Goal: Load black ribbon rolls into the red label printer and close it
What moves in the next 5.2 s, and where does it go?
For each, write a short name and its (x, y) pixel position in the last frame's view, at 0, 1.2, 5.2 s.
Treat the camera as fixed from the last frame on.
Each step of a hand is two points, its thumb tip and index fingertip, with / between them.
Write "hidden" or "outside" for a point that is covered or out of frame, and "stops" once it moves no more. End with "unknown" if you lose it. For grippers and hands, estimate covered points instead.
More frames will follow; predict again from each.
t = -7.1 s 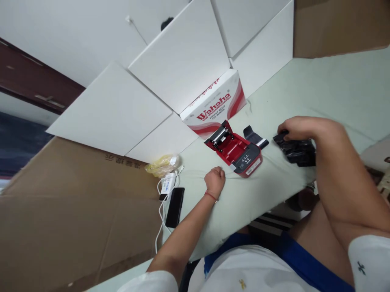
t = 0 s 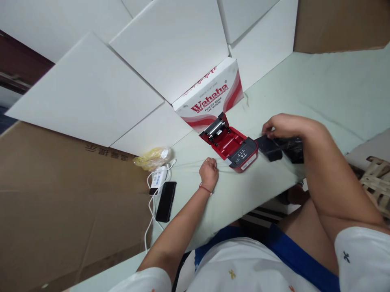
black ribbon roll: (294, 150) (294, 150) (289, 142)

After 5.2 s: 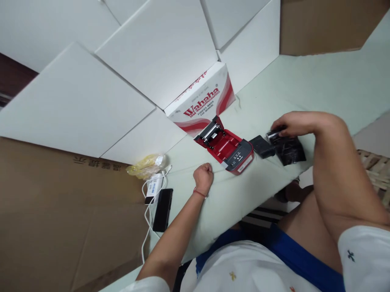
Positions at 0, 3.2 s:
black ribbon roll: (282, 141) (227, 152)
left hand: (206, 173)/(211, 173) (203, 154)/(202, 133)
right hand: (281, 134)/(272, 133) (259, 168)/(237, 170)

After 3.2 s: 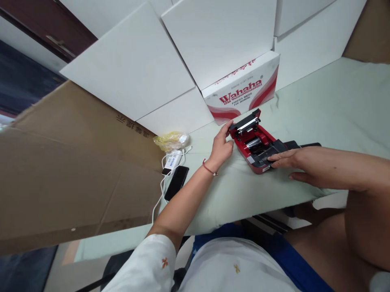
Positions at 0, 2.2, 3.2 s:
black ribbon roll: (257, 148) (256, 149) (309, 151)
left hand: (230, 144)/(236, 122) (226, 170)/(229, 171) (226, 169)/(231, 171)
right hand: (291, 173)/(263, 168) (250, 140)/(247, 143) (299, 136)/(291, 132)

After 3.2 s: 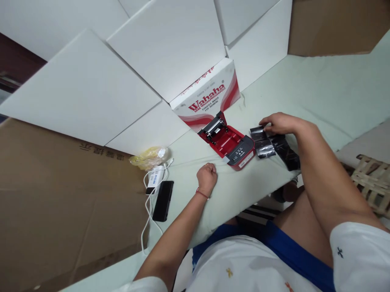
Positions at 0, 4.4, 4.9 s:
black ribbon roll: (277, 140) hidden (240, 136)
left hand: (210, 173)/(215, 174) (204, 167)/(207, 167) (205, 167)/(209, 167)

